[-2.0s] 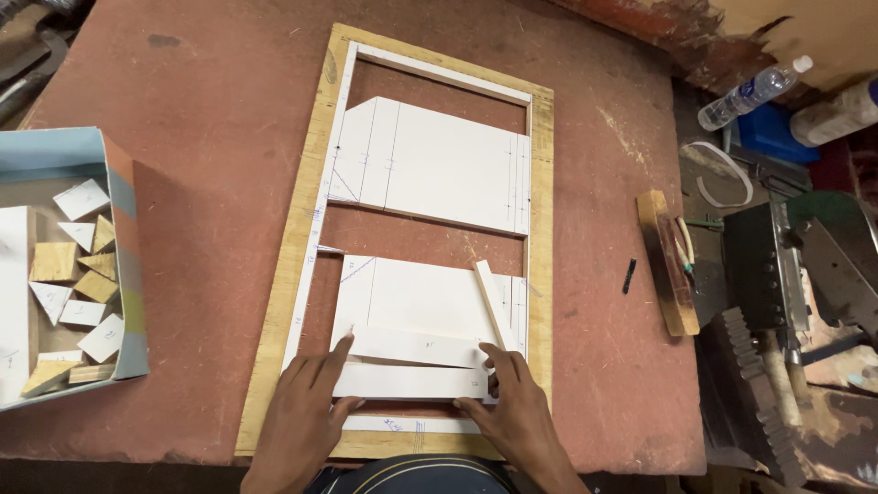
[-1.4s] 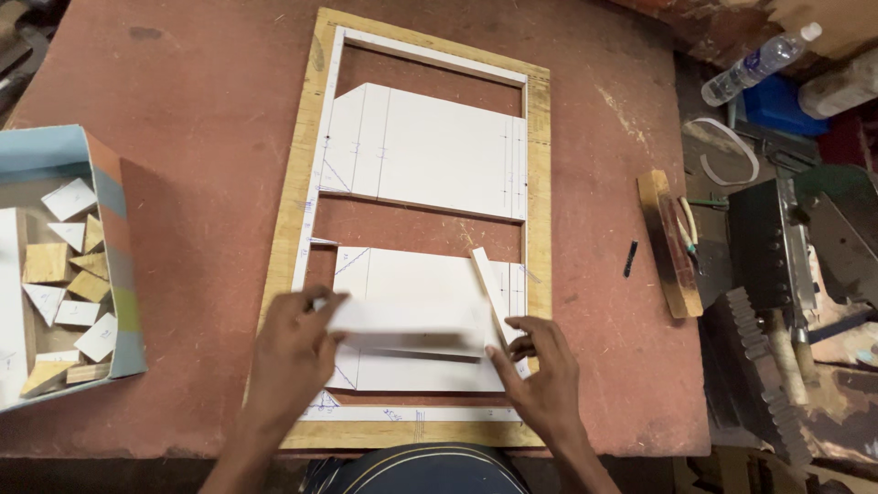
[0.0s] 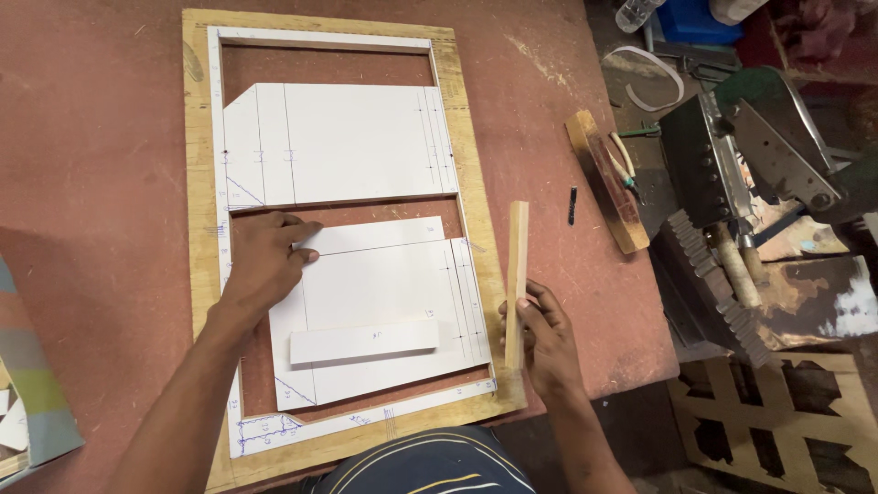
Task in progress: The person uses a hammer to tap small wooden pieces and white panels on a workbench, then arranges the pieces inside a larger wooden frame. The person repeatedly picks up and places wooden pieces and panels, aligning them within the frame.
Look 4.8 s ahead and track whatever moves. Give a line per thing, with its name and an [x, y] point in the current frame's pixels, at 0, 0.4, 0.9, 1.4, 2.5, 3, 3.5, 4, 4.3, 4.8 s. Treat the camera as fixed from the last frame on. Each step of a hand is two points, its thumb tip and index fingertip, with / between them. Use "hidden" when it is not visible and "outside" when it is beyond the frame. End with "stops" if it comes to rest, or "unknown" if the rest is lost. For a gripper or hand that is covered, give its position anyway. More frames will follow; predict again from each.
white-faced wooden strip with blue number: [364, 339] [364, 339] [364, 339] [364, 339] [364, 339] [364, 339] [372, 336] [376, 342] [373, 350] [333, 342]
narrow white-faced wooden strip: [516, 284] [476, 275] [405, 367] [396, 389] [397, 387] [403, 389] [381, 391] stops
left hand: [314, 254]/[318, 228] [312, 252]/[319, 227] [328, 357]/[331, 315] [316, 424]/[326, 393] [330, 427]/[316, 410] [330, 424]/[318, 407] [319, 393]/[300, 370] [396, 400]/[357, 357] [385, 395]/[351, 363] [363, 395]/[321, 351]
right hand: [521, 304]/[514, 285] [487, 317]/[494, 282] [457, 374]/[447, 342] [469, 380]/[465, 353] [471, 368]/[476, 343] [478, 365]/[480, 343] [425, 355]/[429, 313] [405, 389]/[427, 361] [405, 397]/[427, 372] [389, 424]/[382, 394]

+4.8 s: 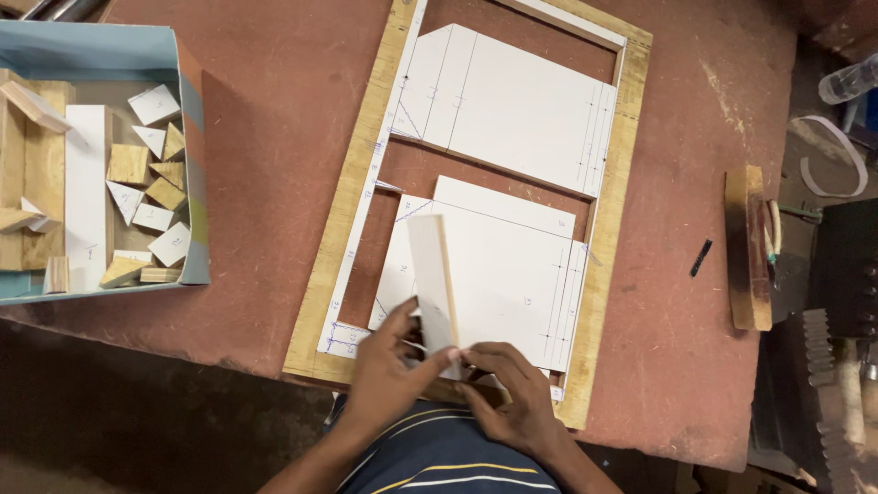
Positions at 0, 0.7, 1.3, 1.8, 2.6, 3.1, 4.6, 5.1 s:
white-faced wooden strip with blue number: [434, 291] [368, 255] [373, 253] [370, 255] [369, 253] [363, 256] [286, 299] [340, 286]
white panel with blue diagonal corner marks: [398, 266] [398, 266] [398, 266] [398, 266] [398, 266] [398, 266] [367, 263] [372, 245]
left hand: [455, 352]/[422, 295] [373, 311]/[345, 266] [375, 303]/[348, 267] [372, 312]/[361, 278] [369, 314]/[360, 284] [355, 337]/[324, 280] [336, 346]/[296, 303] [363, 341]/[321, 292]
right hand: [460, 388]/[467, 359] [465, 381]/[470, 357] [463, 380]/[465, 358] [457, 377]/[456, 355] [444, 376]/[442, 352] [451, 368]/[453, 347] [383, 235]/[407, 197] [385, 242]/[396, 207]

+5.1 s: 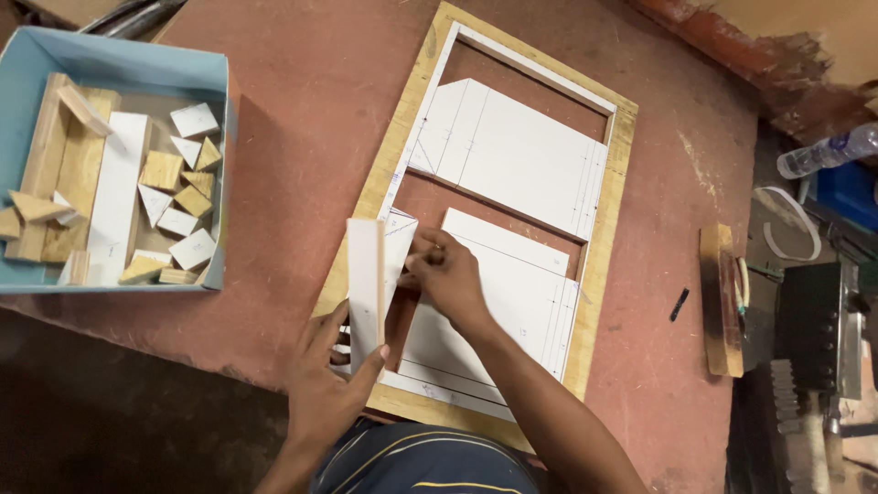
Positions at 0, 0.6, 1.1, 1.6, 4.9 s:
white-faced wooden strip with blue number: [366, 295] [415, 287] [418, 283] [418, 260] [418, 260]
white-topped plywood slat: [40, 162] [40, 162] [40, 162] [40, 162] outside
white slat with bare yellow back: [80, 172] [80, 172] [80, 172] [80, 172] outside
wide white-faced wooden slat: [117, 199] [117, 199] [117, 199] [117, 199] outside
left hand: [383, 349]/[348, 299] [414, 328]/[395, 287] [420, 325]/[416, 288] [410, 325]/[422, 292] [9, 30]/outside
right hand: [408, 261]/[418, 232] [481, 314]/[478, 301] [514, 337]/[512, 327] [512, 341]/[513, 333] unknown

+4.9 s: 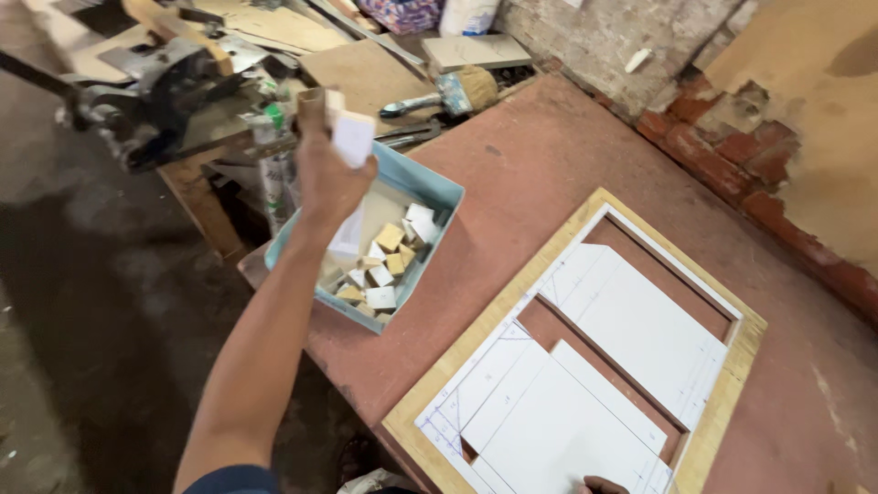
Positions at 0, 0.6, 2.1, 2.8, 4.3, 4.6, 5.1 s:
white-topped plywood slat: [310, 137] [544, 421] [673, 282] [667, 275] [667, 292] stops
white slat with bare yellow back: [331, 117] [536, 422] [498, 412] [482, 406] [563, 354] [616, 367] [608, 361]
wide white-faced wooden slat: [350, 185] [516, 403] [462, 403] [448, 397] [527, 385] [536, 395] [543, 405]
left hand: [373, 154]/[318, 89] [537, 373]/[511, 334] [488, 407]/[457, 366] [478, 409]/[454, 373] [532, 345]/[511, 329] [535, 359]/[519, 351] [539, 376]/[519, 353]

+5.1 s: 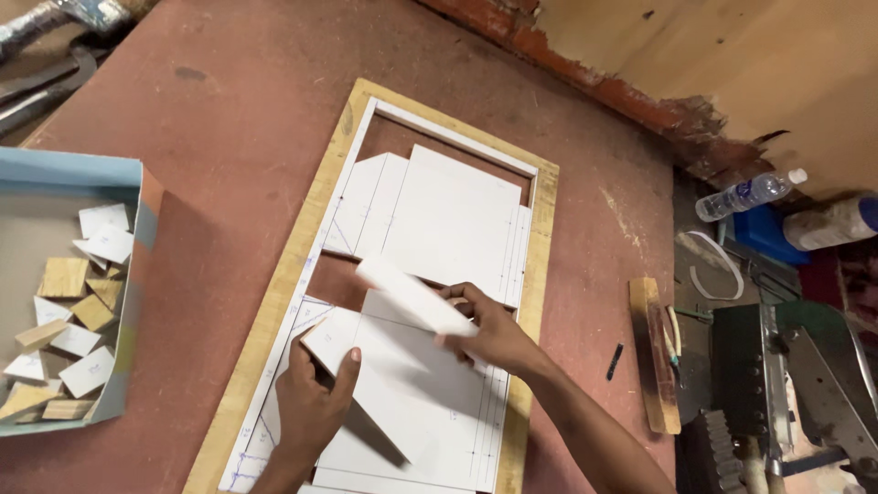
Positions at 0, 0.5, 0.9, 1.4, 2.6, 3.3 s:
white slat with bare yellow back: [418, 302] [462, 158] [467, 148] [467, 150] [482, 165] [482, 165]
wide white-faced wooden slat: [368, 387] [371, 383] [372, 381] [372, 378] [472, 320] [449, 285]
left hand: [356, 351]/[327, 332] [360, 352]/[327, 327] [359, 348]/[328, 323] [361, 347]/[331, 324] [470, 343]/[480, 308] [456, 302]/[486, 290]
right hand: [445, 331]/[439, 298] [487, 185]/[489, 157] [489, 173]/[491, 148] [491, 170]/[485, 154] [465, 475]/[482, 454] [486, 464]/[501, 445]

